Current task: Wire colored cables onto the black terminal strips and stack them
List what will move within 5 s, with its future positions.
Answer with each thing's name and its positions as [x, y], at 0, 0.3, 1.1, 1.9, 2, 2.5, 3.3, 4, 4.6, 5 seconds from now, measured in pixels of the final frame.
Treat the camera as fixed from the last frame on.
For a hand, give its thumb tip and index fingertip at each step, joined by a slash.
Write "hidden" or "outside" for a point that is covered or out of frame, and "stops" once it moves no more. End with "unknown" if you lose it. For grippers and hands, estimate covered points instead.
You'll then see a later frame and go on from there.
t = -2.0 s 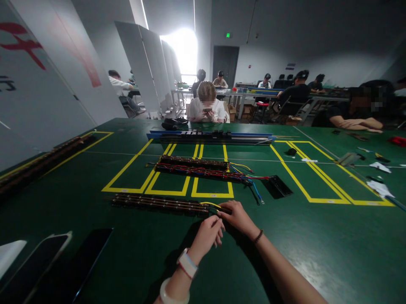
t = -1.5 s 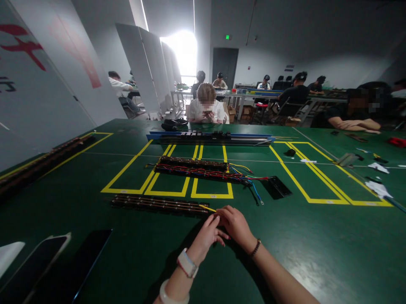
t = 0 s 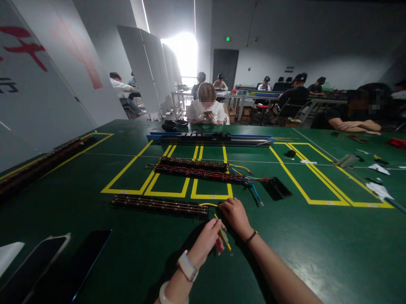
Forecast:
black terminal strip with yellow wires: [160, 205] [161, 205] [161, 206] [188, 180] [187, 180] [187, 180] [188, 187] [202, 194] [220, 201] [265, 216]
black terminal strip with red wires and end box: [201, 174] [201, 174] [201, 174] [201, 174] [201, 174] [197, 174] [201, 184] [216, 194] [232, 203] [277, 216]
black terminal strip with blue and yellow wires: [194, 163] [194, 163] [194, 163] [194, 163] [194, 163] [194, 163] [197, 172] [212, 178] [227, 186] [271, 197]
left hand: [223, 219]/[224, 228] [220, 219]/[218, 231] [231, 235]/[229, 249] [229, 234]/[226, 246] [229, 234]/[227, 246] [230, 234]/[226, 245] [229, 233]/[226, 245] [266, 253]/[257, 261] [237, 257]/[228, 264] [211, 247]/[205, 254]
right hand: [221, 207]/[220, 208] [221, 207]/[220, 207] [200, 220]/[203, 206] [218, 188]/[215, 176] [209, 182]/[208, 171] [196, 172]/[200, 169] [198, 193]/[204, 179] [213, 203]/[217, 184] [232, 207]/[235, 194] [281, 226]/[281, 212]

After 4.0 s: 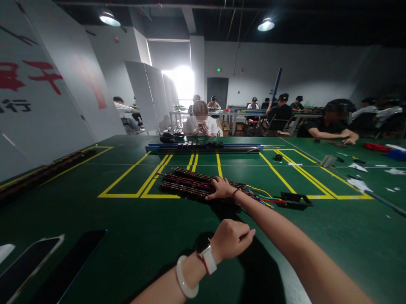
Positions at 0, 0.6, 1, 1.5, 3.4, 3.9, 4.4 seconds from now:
black terminal strip with yellow wires: [196, 192] [212, 197] [255, 207] [256, 209] hidden hidden hidden
black terminal strip with red wires and end box: [208, 187] [222, 193] [263, 203] [265, 206] hidden hidden hidden
black terminal strip with blue and yellow wires: [206, 178] [219, 184] [259, 191] [263, 194] hidden hidden hidden
left hand: [253, 233]/[246, 242] [227, 239]/[218, 247] [203, 233]/[197, 242] [202, 244]/[197, 252] [184, 229]/[183, 230] stops
right hand: [206, 200]/[211, 184] [224, 202]/[227, 192] [271, 216]/[270, 205] [267, 218]/[269, 202] unknown

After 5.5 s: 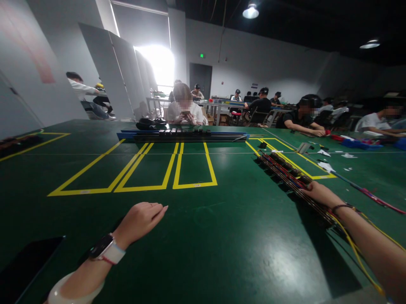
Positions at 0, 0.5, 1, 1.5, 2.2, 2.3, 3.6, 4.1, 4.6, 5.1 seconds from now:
black terminal strip with yellow wires: [294, 187] [287, 183] stops
black terminal strip with red wires and end box: [301, 179] [301, 180] [298, 159] [190, 176] [123, 198] [122, 198] [137, 193] stops
left hand: [165, 210]/[162, 217] [164, 210]/[159, 218] [164, 211]/[160, 218] [164, 212]/[161, 220] [163, 212]/[162, 221] [164, 212]/[162, 220] [205, 202]/[204, 208] [209, 202]/[212, 202] [213, 200]/[213, 201] [213, 198]/[214, 204]
right hand: [300, 189]/[308, 194] [300, 188]/[313, 195] [311, 171]/[326, 173] [208, 181]/[216, 174] [120, 205]/[141, 192] [120, 206]/[140, 192] [217, 195]/[204, 185] [220, 201]/[211, 192] [220, 205]/[213, 198] [212, 185]/[214, 187]

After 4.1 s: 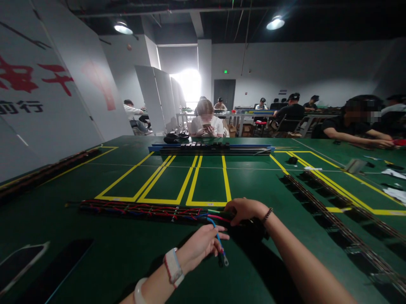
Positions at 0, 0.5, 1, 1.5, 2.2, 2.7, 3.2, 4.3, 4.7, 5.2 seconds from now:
left hand: [220, 228]/[224, 229] [225, 225]/[225, 228] [224, 225]/[225, 233] [224, 223]/[224, 230] [223, 225]/[225, 230] [224, 226]/[226, 231] [223, 224]/[220, 233] [222, 228]/[221, 237] [221, 229]/[224, 236] [224, 229]/[225, 232]
right hand: [234, 228]/[225, 215] [233, 234]/[226, 223] [225, 207]/[229, 209] [225, 206]/[224, 204] [215, 206]/[216, 212] [202, 210]/[201, 207] [231, 212]/[227, 207] [221, 214]/[217, 203] [236, 218]/[229, 204] [234, 222]/[231, 221]

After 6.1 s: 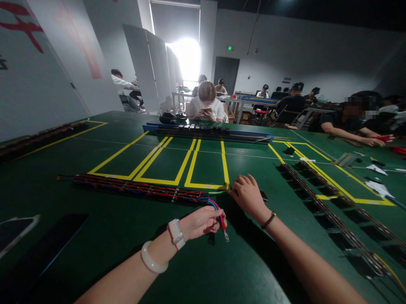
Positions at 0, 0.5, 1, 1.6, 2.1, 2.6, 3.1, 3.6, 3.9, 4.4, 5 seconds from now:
left hand: [225, 211]/[224, 218] [225, 209]/[221, 213] [221, 207]/[220, 210] [222, 211]/[224, 212] [222, 207]/[223, 212] [220, 210]/[215, 219] [222, 209]/[215, 218] [220, 210]/[220, 214] [218, 209]/[217, 212] [218, 208]/[218, 213] [228, 203]/[226, 207]
right hand: [230, 191]/[233, 192] [230, 189]/[229, 186] [227, 217]/[218, 209] [197, 184]/[200, 187] [224, 196]/[221, 190] [230, 194]/[225, 192] [230, 194]/[225, 192] [222, 198]/[221, 180] [210, 198]/[206, 184] [232, 199]/[228, 188] [230, 203]/[229, 205]

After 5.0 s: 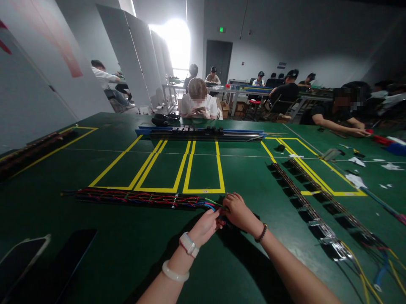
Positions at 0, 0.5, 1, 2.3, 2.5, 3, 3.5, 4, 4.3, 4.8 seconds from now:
left hand: [223, 210]/[221, 212] [222, 212]/[220, 219] [217, 210]/[214, 217] [214, 213]/[212, 214] [216, 210]/[215, 215] [215, 210]/[213, 214] [212, 215]/[208, 220] [212, 209]/[210, 214] [214, 210]/[211, 215] [213, 211]/[215, 215]
right hand: [224, 209]/[224, 210] [223, 198]/[228, 199] [219, 190]/[222, 187] [184, 190]/[189, 194] [191, 193]/[193, 193] [224, 196]/[219, 192] [225, 196]/[219, 192] [198, 208]/[194, 198] [218, 191]/[214, 182] [223, 202]/[220, 195]

